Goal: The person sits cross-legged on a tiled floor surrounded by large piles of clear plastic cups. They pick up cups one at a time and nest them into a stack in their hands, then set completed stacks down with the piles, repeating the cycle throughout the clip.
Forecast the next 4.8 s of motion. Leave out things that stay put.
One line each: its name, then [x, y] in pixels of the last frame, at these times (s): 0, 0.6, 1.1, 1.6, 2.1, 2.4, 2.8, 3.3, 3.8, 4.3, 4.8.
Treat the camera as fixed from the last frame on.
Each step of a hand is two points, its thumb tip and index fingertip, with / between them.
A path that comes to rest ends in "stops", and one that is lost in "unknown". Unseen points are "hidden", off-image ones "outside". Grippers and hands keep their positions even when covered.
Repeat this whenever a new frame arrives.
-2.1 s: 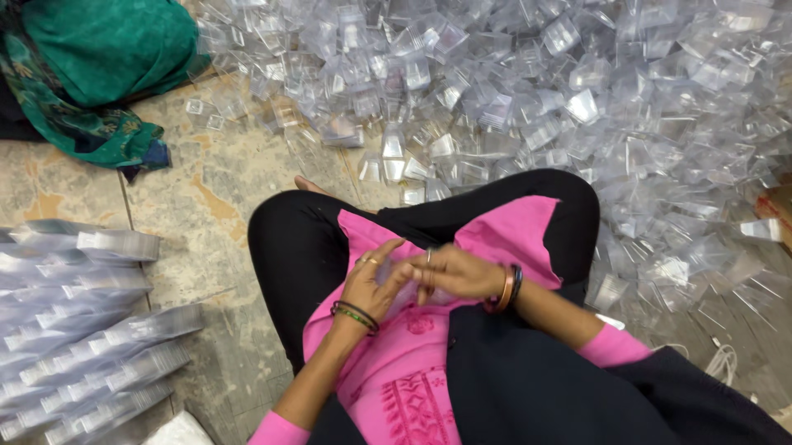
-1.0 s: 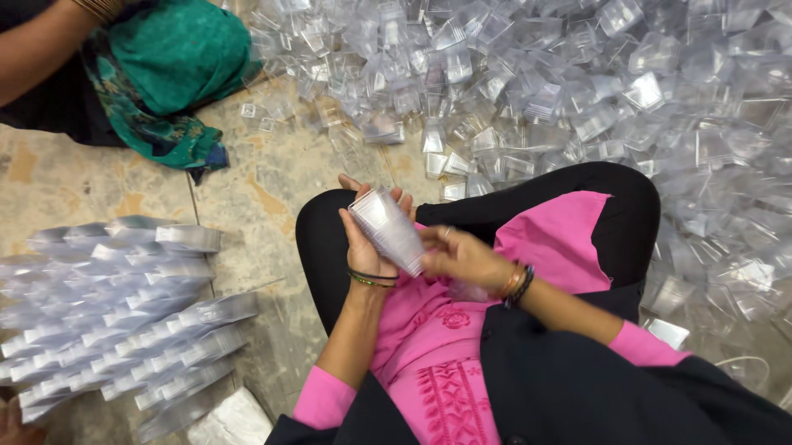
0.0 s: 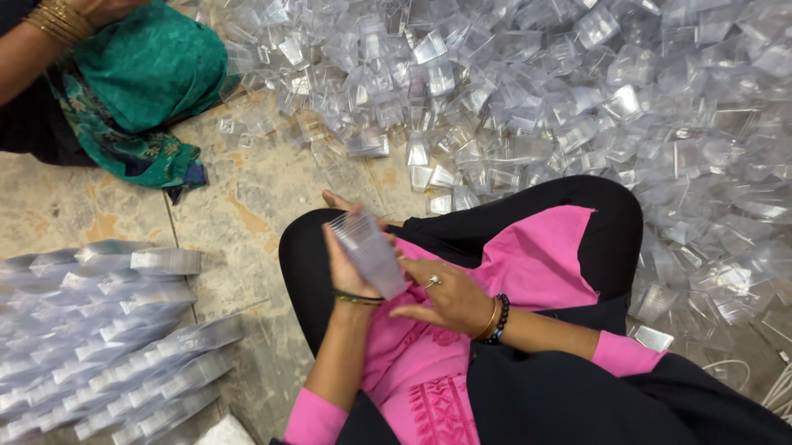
stack of clear plastic cups: [369, 253] [346, 282] [384, 256] [360, 278] [385, 270] [376, 275] [333, 254] [318, 255] [184, 339] [205, 320] [205, 320]
left hand: [317, 225]/[363, 204] [321, 254]/[346, 255] [398, 245]/[398, 238] [367, 249]/[378, 251] [381, 228]/[394, 213] [340, 220]/[369, 202] [305, 219]/[309, 191] [284, 220]/[310, 191] [244, 305]/[238, 299] [334, 147]/[310, 157] [382, 180]/[366, 168]
right hand: [399, 314]/[403, 263] [423, 142]/[422, 139] [424, 220]/[416, 220] [409, 199]/[402, 179] [408, 224]/[398, 195] [404, 219]/[389, 202] [383, 277]/[379, 237] [365, 302]/[368, 253] [388, 185]/[384, 174] [383, 203]/[383, 191] [439, 191]/[434, 198]

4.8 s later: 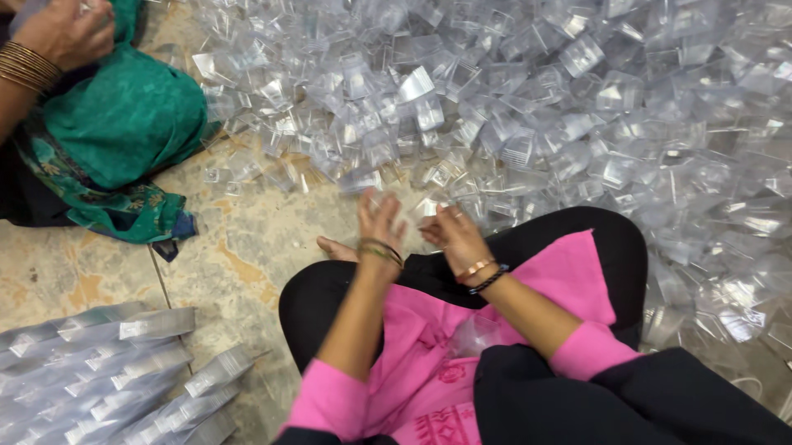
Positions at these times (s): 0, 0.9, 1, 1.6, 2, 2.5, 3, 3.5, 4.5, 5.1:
stack of clear plastic cups: [379, 213] [370, 211] [376, 210] [380, 212] [414, 230] [439, 231] [352, 207] [362, 207] [402, 204] [403, 200]
left hand: [385, 203]/[368, 191] [369, 194]/[355, 201] [385, 193]/[369, 193] [365, 189]/[371, 192] [406, 196]/[422, 206] [431, 251]/[426, 235] [330, 186]/[334, 189] [350, 191]/[349, 188] [391, 192]/[396, 176] [390, 199]/[402, 180]
right hand: [444, 210]/[438, 217] [409, 161]/[406, 151] [409, 175]/[414, 173] [383, 141]/[377, 131] [449, 178]/[443, 167] [479, 214]/[469, 201] [405, 232]/[399, 226] [403, 135]/[395, 113] [412, 187]/[409, 180] [417, 217]/[415, 195]

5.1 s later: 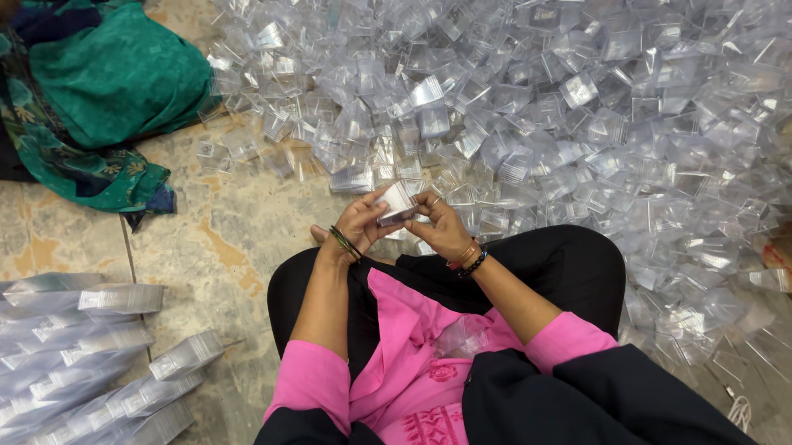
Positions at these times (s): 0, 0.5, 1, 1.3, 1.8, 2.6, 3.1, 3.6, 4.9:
stack of clear plastic cups: [395, 205] [368, 215] [379, 230] [387, 208] [390, 208] [390, 210] [395, 206] [371, 201] [453, 237]
left hand: [384, 202]/[396, 186] [379, 197]/[366, 177] [388, 225]/[389, 209] [393, 193]/[383, 179] [400, 200]/[389, 178] [380, 183]/[393, 190] [377, 196]/[393, 186] [383, 194]/[362, 169] [400, 216]/[435, 215]
right hand: [407, 224]/[407, 202] [408, 236]/[397, 226] [408, 196]/[413, 175] [397, 194]/[390, 188] [399, 192]/[396, 190] [396, 191]/[392, 186] [416, 217]/[416, 205] [410, 228]/[401, 217] [463, 259]/[464, 233]

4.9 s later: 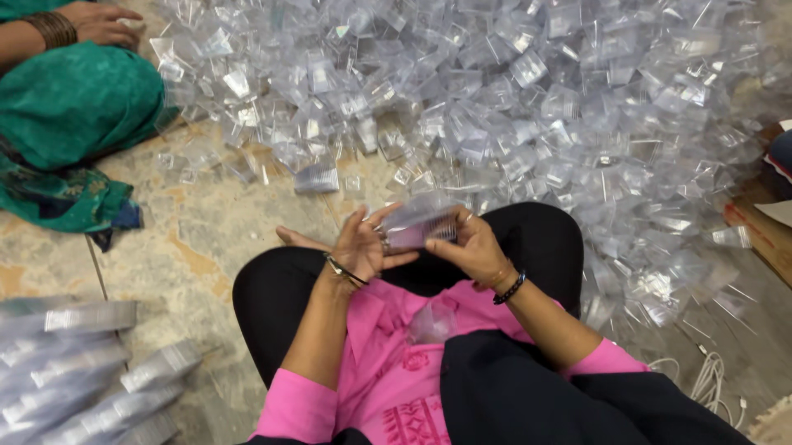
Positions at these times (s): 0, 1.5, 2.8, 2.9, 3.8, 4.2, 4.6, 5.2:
stack of clear plastic cups: [421, 224] [408, 263] [373, 257] [376, 256] [404, 215] [360, 216] [393, 198] [394, 244]
left hand: [365, 207]/[402, 204] [394, 269]/[397, 258] [386, 263]/[373, 233] [378, 260]/[365, 229] [332, 129]/[343, 139] [346, 173]/[361, 201] [343, 177]/[370, 193] [371, 275]/[361, 230]
right hand: [432, 244]/[432, 218] [427, 279]/[418, 257] [399, 264]/[392, 255] [405, 255]/[399, 244] [402, 222]/[397, 212] [358, 224]/[355, 214] [427, 196]/[419, 192] [432, 256]/[428, 222]

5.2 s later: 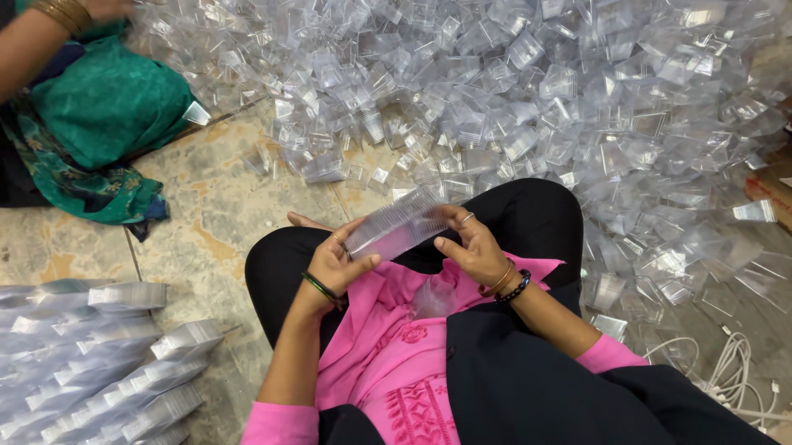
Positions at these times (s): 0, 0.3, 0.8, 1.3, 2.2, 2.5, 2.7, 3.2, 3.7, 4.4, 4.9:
stack of clear plastic cups: [397, 227] [395, 235] [386, 243] [359, 311] [172, 307] stops
short stack of clear plastic cups: [324, 169] [324, 169] [324, 169] [324, 169] [324, 169] [337, 172] [352, 183] [382, 225] [387, 236] [336, 244] [345, 240]
left hand: [378, 259]/[369, 219] [374, 267]/[372, 231] [355, 266]/[360, 244] [345, 259]/[383, 271] [322, 211]/[324, 177] [361, 197]/[354, 160] [372, 202]/[360, 169] [371, 214]/[390, 218] [409, 250]/[394, 216] [330, 228]/[341, 217] [360, 248]/[352, 225]
right hand: [438, 241]/[432, 208] [429, 243]/[428, 215] [415, 259]/[416, 224] [380, 289]/[372, 261] [392, 204]/[399, 178] [456, 217]/[460, 220] [464, 184]/[453, 186] [406, 248]/[401, 216] [422, 249]/[412, 229] [396, 221]/[390, 212] [380, 238]/[371, 230]

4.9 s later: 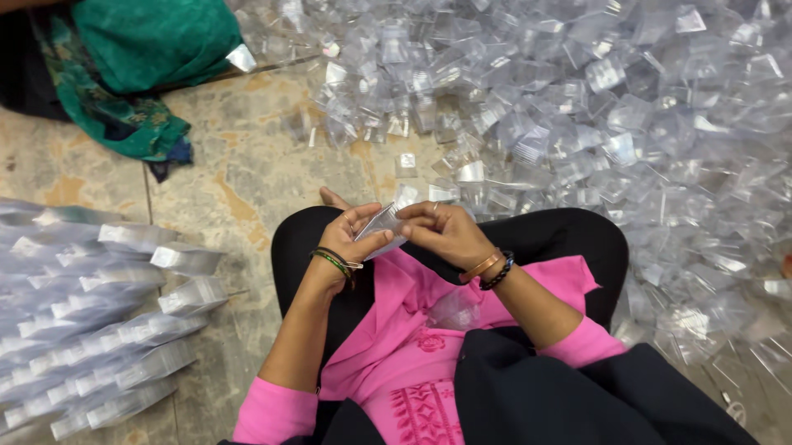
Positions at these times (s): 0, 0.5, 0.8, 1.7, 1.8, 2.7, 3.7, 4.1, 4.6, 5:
short stack of clear plastic cups: [384, 229] [370, 226] [355, 230] [396, 219] [414, 226] [417, 205] stops
small bunch of clear plastic cups: hidden hidden hidden hidden hidden hidden [363, 169] [389, 182] [354, 144] [340, 161]
left hand: [387, 235]/[381, 208] [380, 218]/[370, 195] [346, 213]/[353, 202] [401, 231]/[394, 196] [424, 230]/[423, 196] [412, 197]/[399, 181] [380, 172]/[359, 149] [395, 168]/[391, 161] [347, 146]/[340, 139] [310, 144]/[334, 142]
right hand: [410, 230]/[400, 218] [435, 205]/[431, 199] [409, 207]/[404, 203] [435, 204]/[429, 195] [433, 230]/[422, 219] [409, 122]/[412, 125] [394, 160]/[398, 155] [434, 154]/[424, 149] [373, 123]/[361, 132] [339, 107]/[351, 96]

